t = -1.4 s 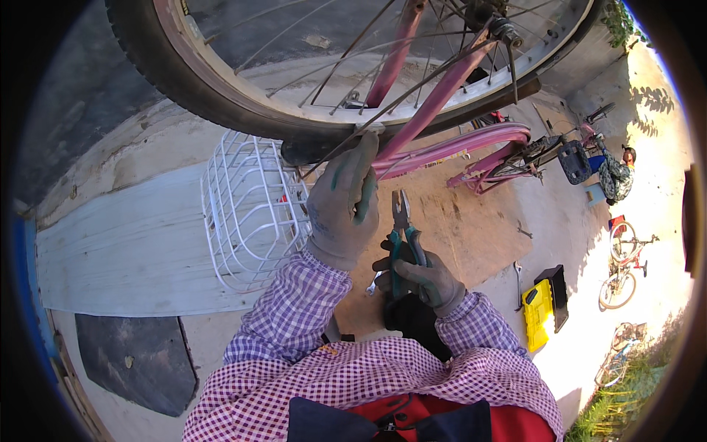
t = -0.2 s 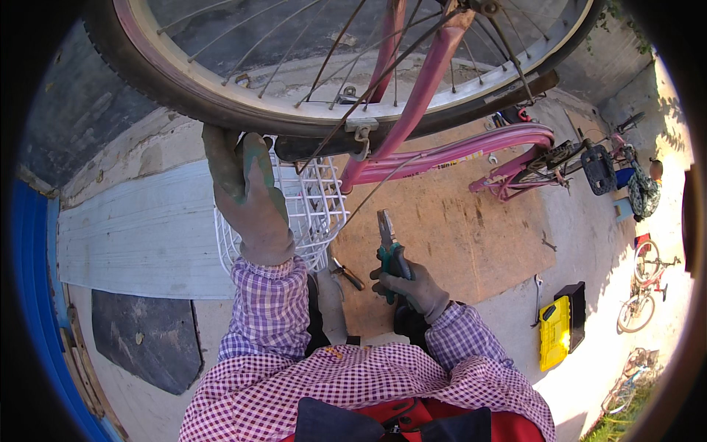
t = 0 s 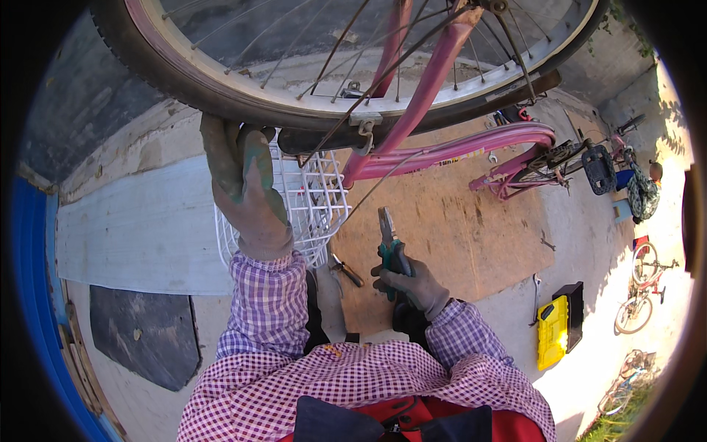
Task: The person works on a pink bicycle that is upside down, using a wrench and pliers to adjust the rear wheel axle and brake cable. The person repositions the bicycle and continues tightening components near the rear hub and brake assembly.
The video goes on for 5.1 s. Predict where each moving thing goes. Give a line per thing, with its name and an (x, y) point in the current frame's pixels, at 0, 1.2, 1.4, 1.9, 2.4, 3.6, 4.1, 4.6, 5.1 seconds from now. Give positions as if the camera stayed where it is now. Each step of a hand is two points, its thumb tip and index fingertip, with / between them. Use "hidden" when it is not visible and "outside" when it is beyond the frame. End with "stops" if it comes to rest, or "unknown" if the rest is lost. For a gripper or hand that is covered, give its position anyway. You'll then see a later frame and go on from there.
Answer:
teal-handled pliers: (390, 245) (386, 249) (386, 250) (384, 249) (383, 249) (395, 280) (455, 292) (483, 328) (461, 300)
left hand: (255, 137)/(218, 104) (368, 163)/(374, 112) (364, 165)/(370, 117) (358, 167)/(366, 120) (358, 168)/(365, 120) (346, 234)/(329, 236) (351, 339)/(332, 335) (335, 316)/(322, 309) (332, 324)/(325, 311)
right hand: (384, 275)/(381, 258) (382, 281)/(377, 270) (381, 282)/(377, 265) (379, 283)/(375, 262) (378, 282)/(373, 275) (388, 310)/(385, 289) (450, 298)/(439, 287) (483, 333)/(469, 315) (461, 293)/(452, 285)

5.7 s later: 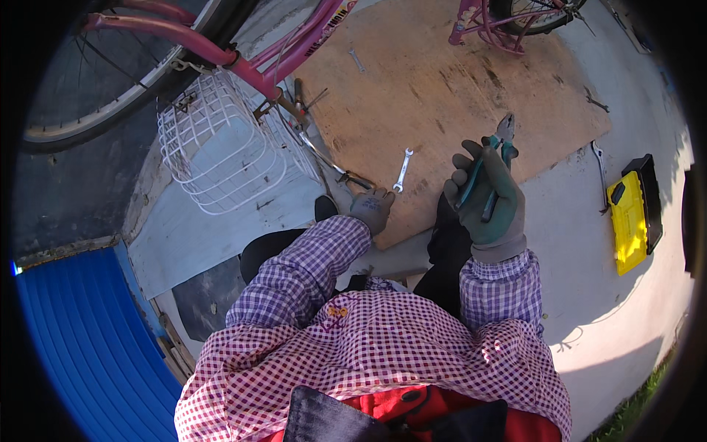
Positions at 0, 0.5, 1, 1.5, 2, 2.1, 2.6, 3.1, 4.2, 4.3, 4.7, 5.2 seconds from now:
teal-handled pliers: (493, 160) (498, 155) (490, 148) (487, 154) (471, 147) (471, 145) (448, 144) (378, 145) (425, 218) (420, 220) (418, 200) (402, 167)
silver open-end wrench: (403, 170) (405, 167) (345, 74) (345, 74) (345, 74) (345, 74) (345, 74) (345, 74) (345, 74) (345, 74) hidden hidden
wooden folding stool: (404, 282) (404, 282) (404, 282) hidden hidden hidden hidden hidden (370, 314) (365, 310) (329, 287) (296, 298)
left hand: (385, 212)/(388, 199) (397, 208)/(404, 189) (383, 151)/(380, 140) (386, 235)/(381, 227) (362, 238)/(356, 225) (359, 245)/(353, 230) (374, 268)/(375, 257) (379, 270)/(383, 259) (354, 294)/(355, 284) (347, 305)/(348, 293) (321, 356)/(323, 339) (305, 357)/(305, 343)
right hand: (496, 155)/(472, 146) (505, 159)/(482, 153) (493, 156)/(470, 152) (477, 156)/(465, 142) (458, 146)/(452, 142) (458, 144)/(452, 139) (433, 147)/(428, 142) (358, 150)/(359, 148) (401, 229)/(410, 224) (395, 241)/(406, 232) (407, 252)/(427, 217) (405, 236)/(422, 187)

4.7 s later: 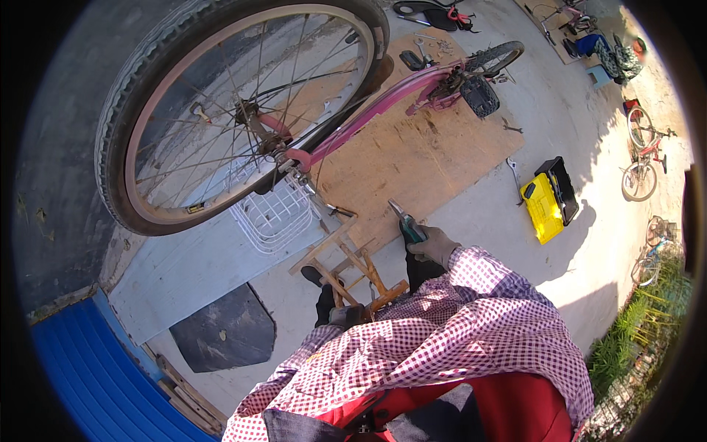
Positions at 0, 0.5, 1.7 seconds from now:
teal-handled pliers: (409, 225) (404, 215) (269, 281)
wooden folding stool: (356, 276) (313, 301) (193, 383)
left hand: (364, 316)/(358, 309) (357, 318)/(349, 314) (220, 385)/(221, 386)
right hand: (410, 248)/(411, 231) (412, 242)/(410, 221) (278, 307)/(281, 282)

